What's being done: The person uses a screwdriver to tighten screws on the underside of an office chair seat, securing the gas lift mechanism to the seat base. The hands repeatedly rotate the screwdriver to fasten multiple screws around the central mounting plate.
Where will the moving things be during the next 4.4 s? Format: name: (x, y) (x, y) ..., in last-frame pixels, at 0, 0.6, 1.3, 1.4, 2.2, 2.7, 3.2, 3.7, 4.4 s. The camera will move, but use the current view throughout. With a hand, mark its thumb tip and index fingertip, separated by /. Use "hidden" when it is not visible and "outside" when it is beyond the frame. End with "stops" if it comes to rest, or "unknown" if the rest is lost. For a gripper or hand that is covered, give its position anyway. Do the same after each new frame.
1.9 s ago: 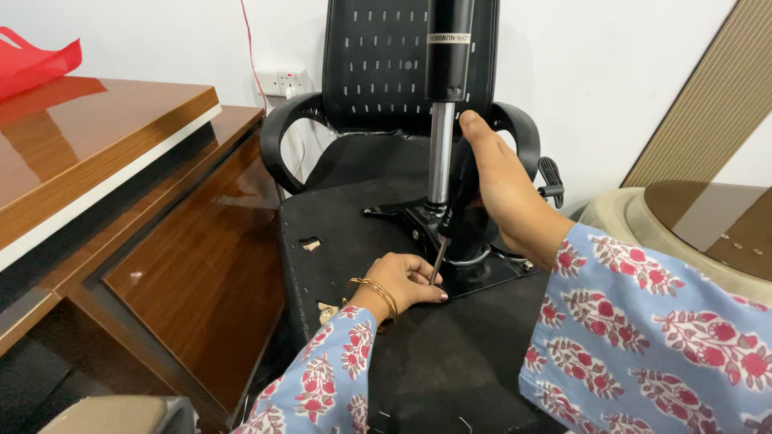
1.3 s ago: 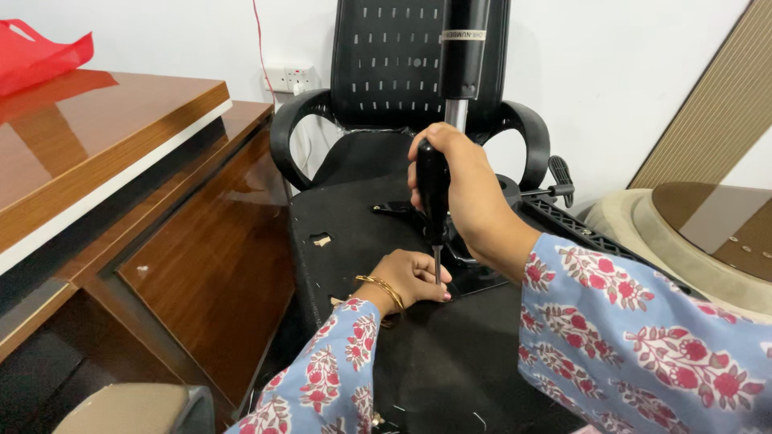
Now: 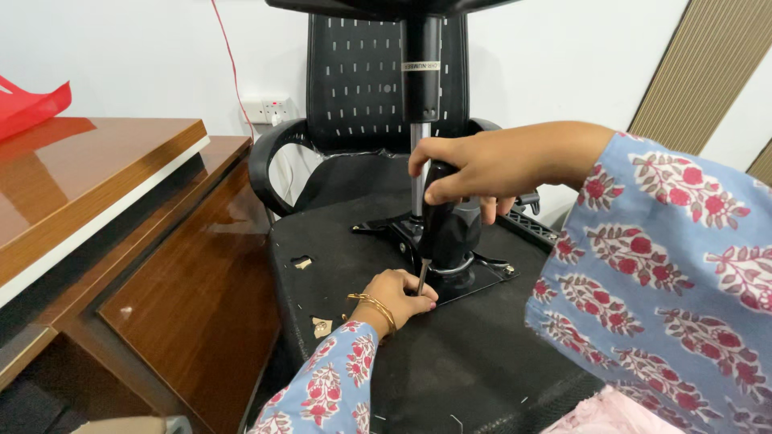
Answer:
black-handled screwdriver: (434, 217) (451, 224) (424, 219) (427, 221) (423, 221) (428, 218) (426, 217) (428, 219) (450, 216)
right hand: (432, 201)/(423, 180) (442, 196)/(462, 176) (418, 204)/(425, 169) (419, 200)/(420, 171) (411, 204)/(416, 172) (426, 186)/(415, 156) (425, 185)/(413, 154) (423, 205)/(415, 170) (454, 188)/(453, 164)

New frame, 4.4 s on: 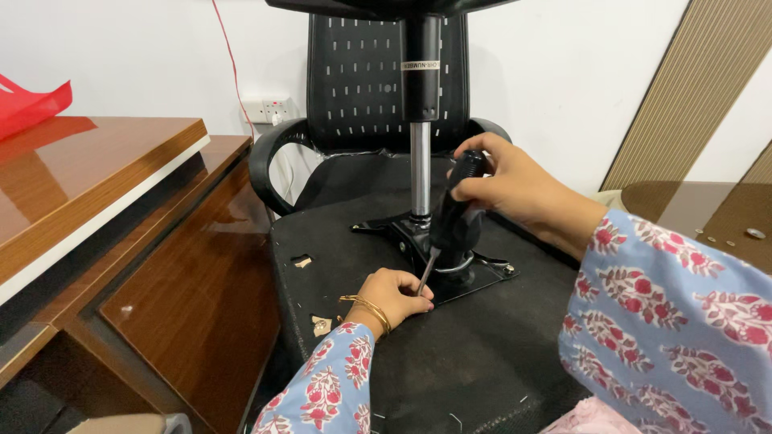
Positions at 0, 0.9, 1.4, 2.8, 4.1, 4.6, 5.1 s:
black-handled screwdriver: (450, 215) (459, 221) (488, 194) (581, 212) (561, 201) (553, 203) (559, 205)
left hand: (430, 305)/(427, 297) (428, 301)/(426, 294) (427, 303)/(425, 296) (509, 281)/(514, 270) (504, 280)/(499, 244) (505, 283)/(502, 249) (506, 282)/(505, 254)
right hand: (453, 188)/(453, 163) (470, 210)/(469, 184) (506, 149)/(520, 144) (577, 205)/(612, 173) (554, 190)/(582, 172) (544, 195)/(580, 175) (549, 195)/(583, 177)

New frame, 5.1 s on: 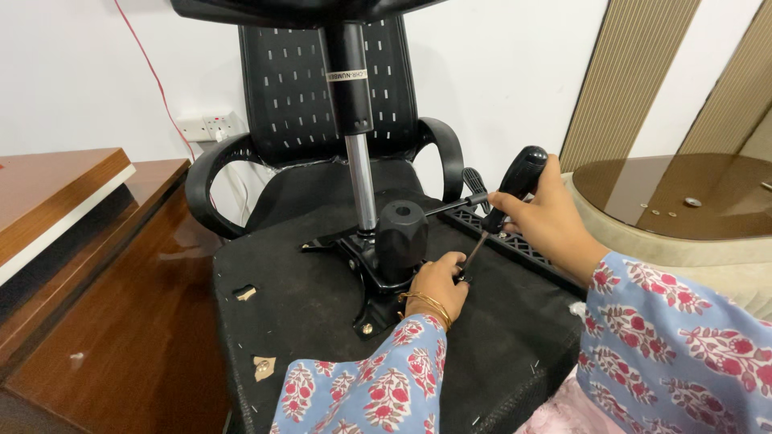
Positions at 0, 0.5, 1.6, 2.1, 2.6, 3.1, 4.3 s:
black-handled screwdriver: (504, 205) (491, 203) (494, 200) (491, 199) (488, 204) (493, 201) (503, 203)
right hand: (493, 197)/(524, 174) (483, 180)/(502, 174) (503, 173)/(512, 140) (501, 164)/(504, 133) (495, 171)/(498, 140) (498, 176)/(518, 142) (512, 172)/(528, 146)

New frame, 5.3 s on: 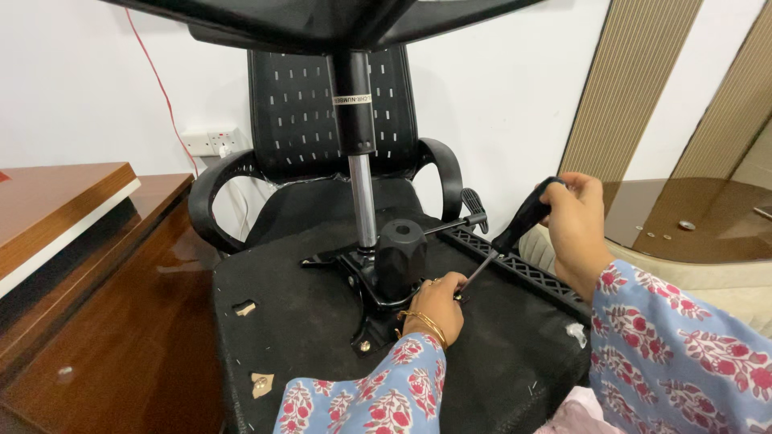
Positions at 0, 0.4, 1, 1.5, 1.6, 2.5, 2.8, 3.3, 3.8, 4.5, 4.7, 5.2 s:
black-handled screwdriver: (516, 229) (507, 225) (500, 225) (509, 222) (505, 224) (481, 218) (482, 219) (477, 218) (482, 221) stops
right hand: (544, 189)/(557, 176) (523, 190)/(542, 177) (498, 198)/(522, 172) (507, 201)/(544, 176) (501, 201)/(538, 174) (471, 199)/(504, 161) (470, 201)/(503, 162) (470, 207)/(487, 166) (472, 198)/(501, 168) (486, 196)/(508, 166) stops

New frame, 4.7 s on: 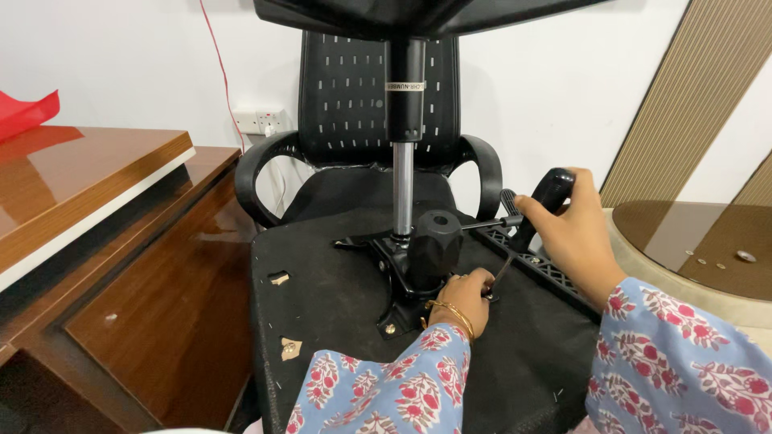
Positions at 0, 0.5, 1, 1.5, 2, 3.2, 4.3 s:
right hand: (526, 202)/(556, 180) (530, 201)/(558, 175) (523, 202)/(551, 164) (521, 202)/(555, 175) (528, 203)/(561, 186) (536, 199)/(560, 184) (563, 183)/(580, 161)

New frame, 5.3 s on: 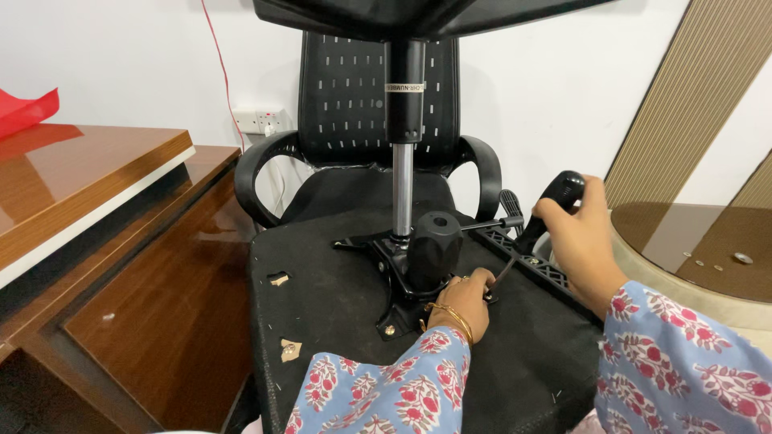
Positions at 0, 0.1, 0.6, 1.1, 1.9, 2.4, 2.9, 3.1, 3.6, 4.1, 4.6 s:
right hand: (538, 204)/(566, 186) (529, 206)/(559, 197) (532, 203)/(559, 193) (535, 204)/(565, 183) (543, 199)/(564, 187) (557, 192)/(578, 173) (557, 191)/(581, 171) (536, 190)/(564, 176) (539, 198)/(568, 182) (549, 195)/(555, 192) (564, 207)/(561, 193)

